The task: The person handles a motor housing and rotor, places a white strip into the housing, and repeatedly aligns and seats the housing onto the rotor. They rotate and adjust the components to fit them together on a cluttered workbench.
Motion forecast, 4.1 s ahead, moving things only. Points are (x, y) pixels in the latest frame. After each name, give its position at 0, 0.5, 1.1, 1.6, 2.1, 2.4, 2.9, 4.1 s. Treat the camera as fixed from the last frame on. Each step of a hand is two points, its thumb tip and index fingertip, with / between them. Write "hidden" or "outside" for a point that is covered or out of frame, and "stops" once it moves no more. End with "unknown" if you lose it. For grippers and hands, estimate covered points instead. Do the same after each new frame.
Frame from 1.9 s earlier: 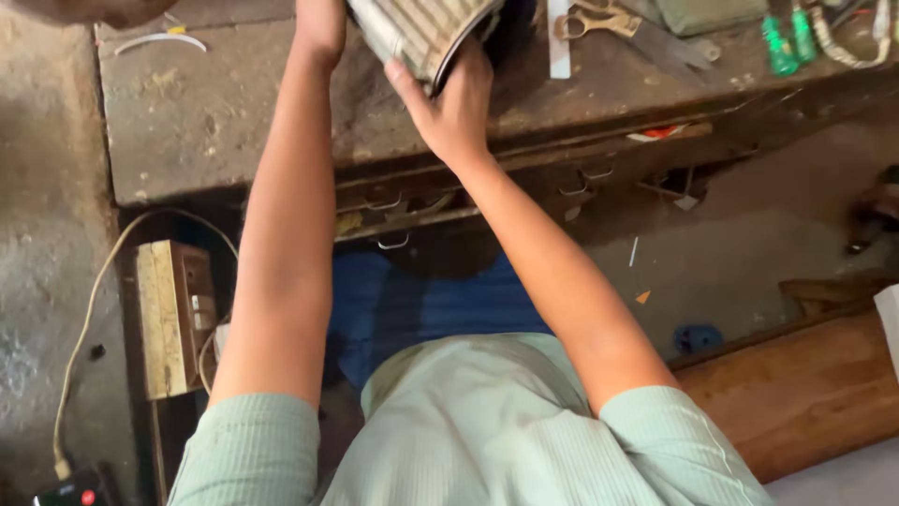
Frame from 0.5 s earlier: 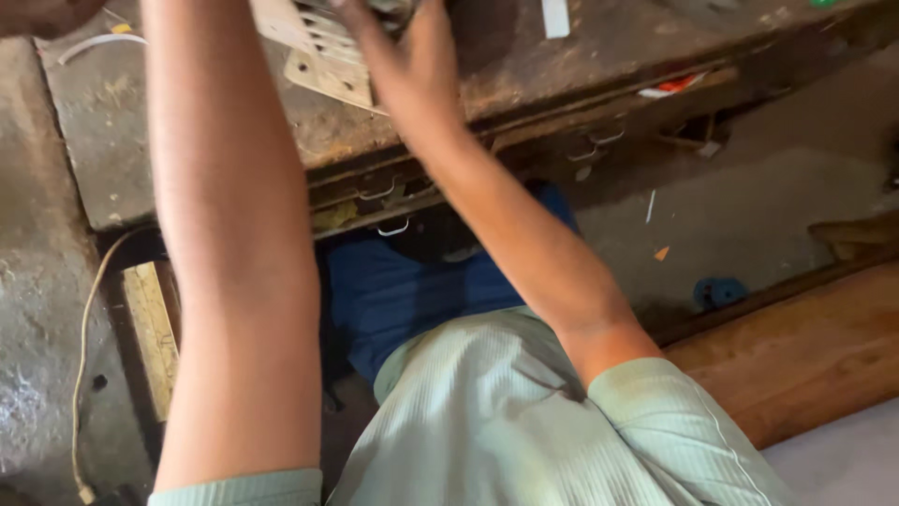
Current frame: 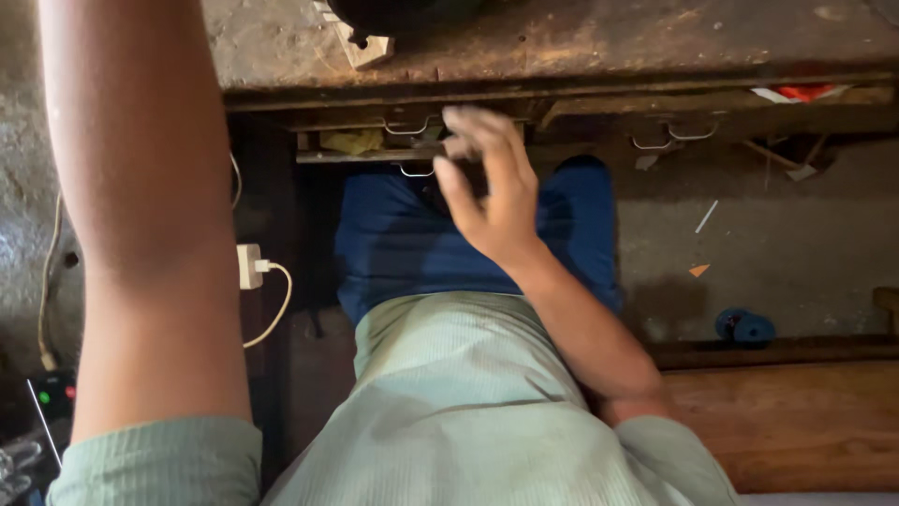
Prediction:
long green-handled screwdriver: outside outside outside outside (772, 303) (587, 259) (559, 183) (531, 217)
right hand: (442, 158)/(456, 115) (517, 236)/(518, 222) outside outside outside (749, 485)/(687, 364) (724, 397)/(641, 293) (602, 385)/(585, 338)

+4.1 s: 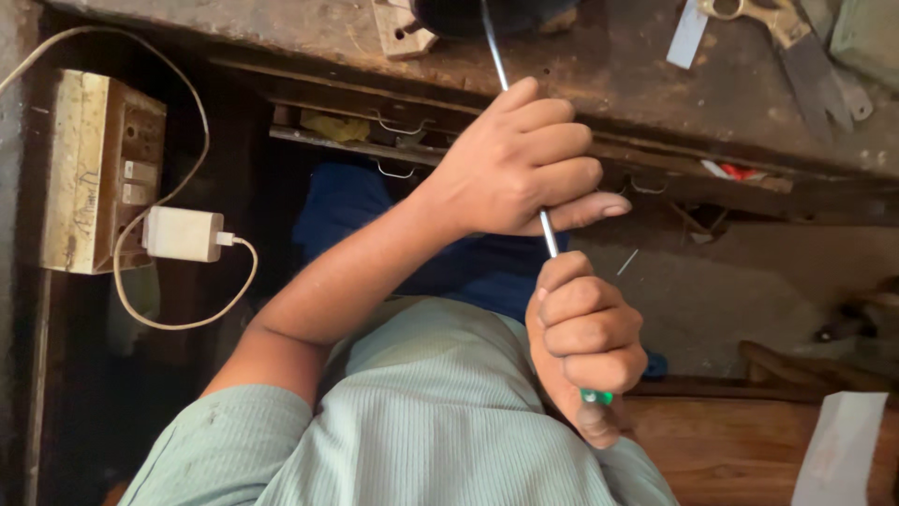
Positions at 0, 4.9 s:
long green-handled screwdriver: (552, 246) (845, 106)
white insulation strip: (688, 35) (626, 48)
left hand: (614, 204)/(566, 183) (607, 122)/(627, 81)

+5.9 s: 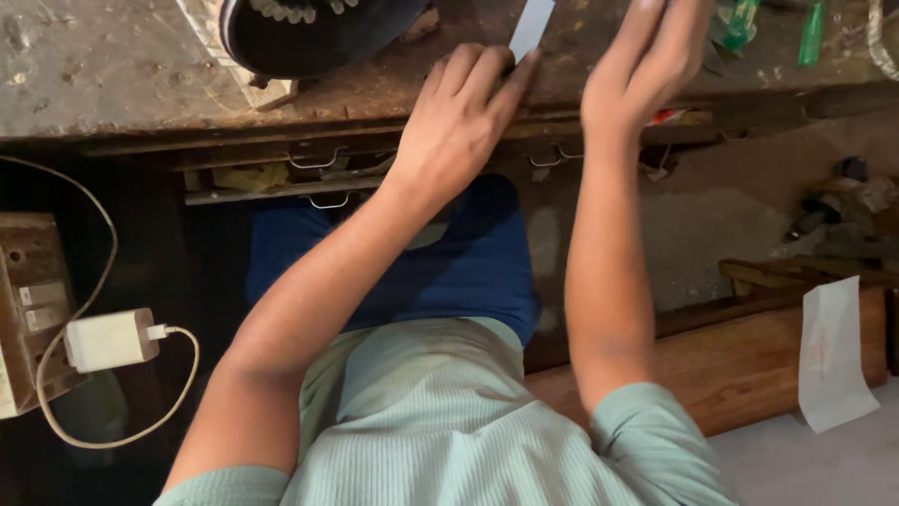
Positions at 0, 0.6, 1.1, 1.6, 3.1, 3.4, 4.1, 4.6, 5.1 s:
white insulation strip: (531, 28) (508, 45) (492, 70) (478, 150) (506, 240) (516, 238) (481, 229) (460, 247) (446, 250)
left hand: (506, 106)/(524, 56) (471, 125)/(481, 94) (471, 121)/(485, 82) (442, 151)/(432, 163) (484, 271)/(449, 287) (495, 272)/(455, 284) (459, 265)/(441, 277) (456, 256)/(449, 241) (443, 250)/(441, 237)

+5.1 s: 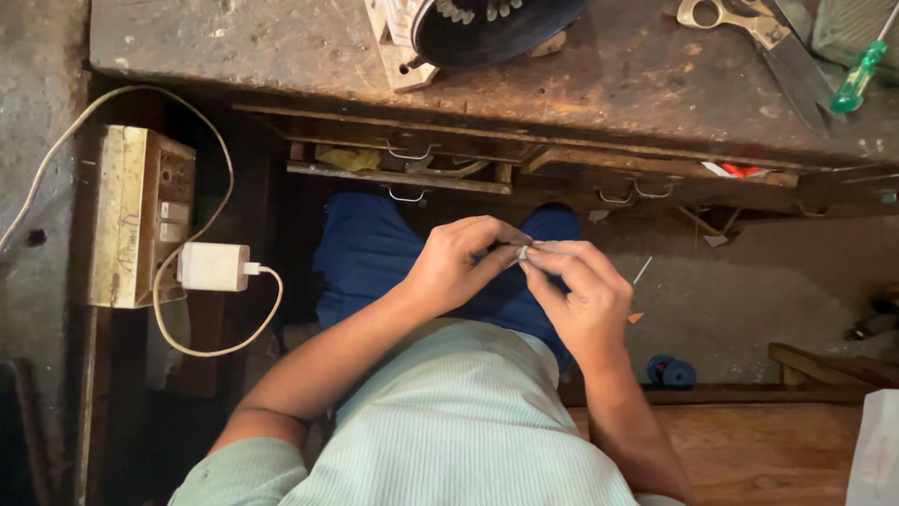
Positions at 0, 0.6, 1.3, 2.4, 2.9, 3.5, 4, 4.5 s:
right hand: (526, 262)/(533, 252) (536, 257)/(543, 249) (542, 250)/(553, 235) (540, 249)/(547, 241) (536, 245)/(546, 244) (532, 244)/(551, 234) (528, 255)/(534, 244) (536, 243)/(545, 244)

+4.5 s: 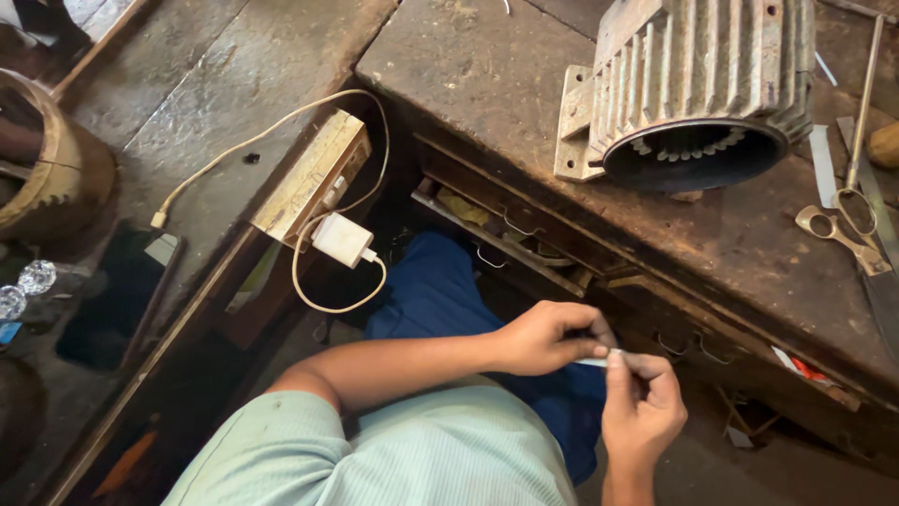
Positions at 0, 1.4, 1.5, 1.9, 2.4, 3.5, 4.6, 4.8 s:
white insulation strip: (596, 361) (569, 365) (561, 371) (537, 368) hidden (743, 205) (786, 288) (795, 307)
brass-handled scissors: (865, 256) (865, 256) (865, 256) (865, 256) hidden (824, 216) (829, 320) (848, 355)
left hand: (602, 353)/(607, 344) (584, 358)/(586, 344) (571, 358)/(571, 346) (546, 358)/(543, 352) (725, 322)/(762, 298) (719, 253)/(751, 230) (783, 298)/(823, 298) (728, 370)/(759, 359)
right hand: (615, 354)/(622, 359) (786, 323)/(841, 307) (867, 303)/outside (868, 286)/outside (836, 264)/(854, 245) (778, 229)/(800, 216) (825, 274)/(803, 274) (808, 313)/(806, 311)

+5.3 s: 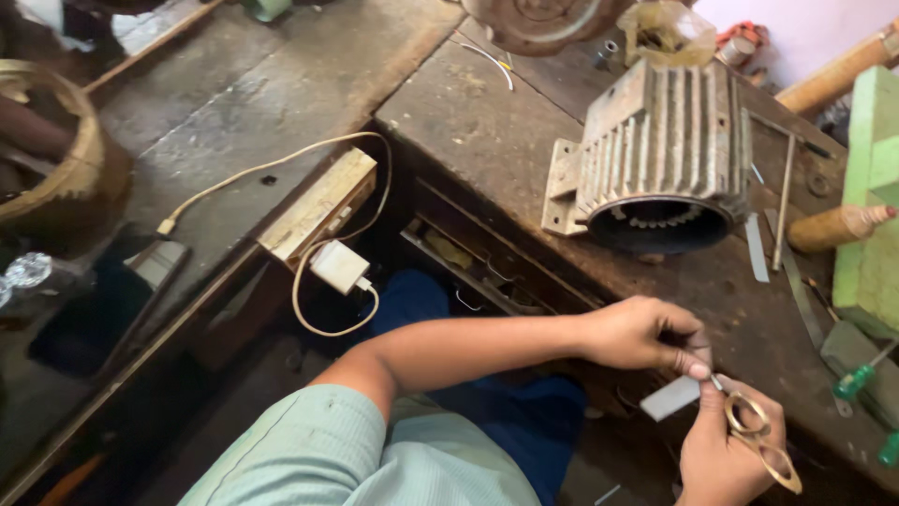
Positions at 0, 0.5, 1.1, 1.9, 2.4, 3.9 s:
white insulation strip: (671, 398) (697, 262) (698, 276) (699, 266) hidden (709, 430)
brass-handled scissors: (744, 429) (783, 426) (726, 311) (758, 297) (814, 307) (814, 307)
left hand: (701, 376)/(702, 362) (736, 310)/(723, 308) (677, 308)/(699, 301) (696, 305)/(705, 303) (744, 344)/(783, 329) (743, 207)/(748, 176)
right hand: (711, 384)/(729, 393) (772, 381)/(784, 381) (725, 308)/(734, 300) (738, 287)/(752, 280) (760, 347)/(811, 335) (700, 409)/(722, 412)

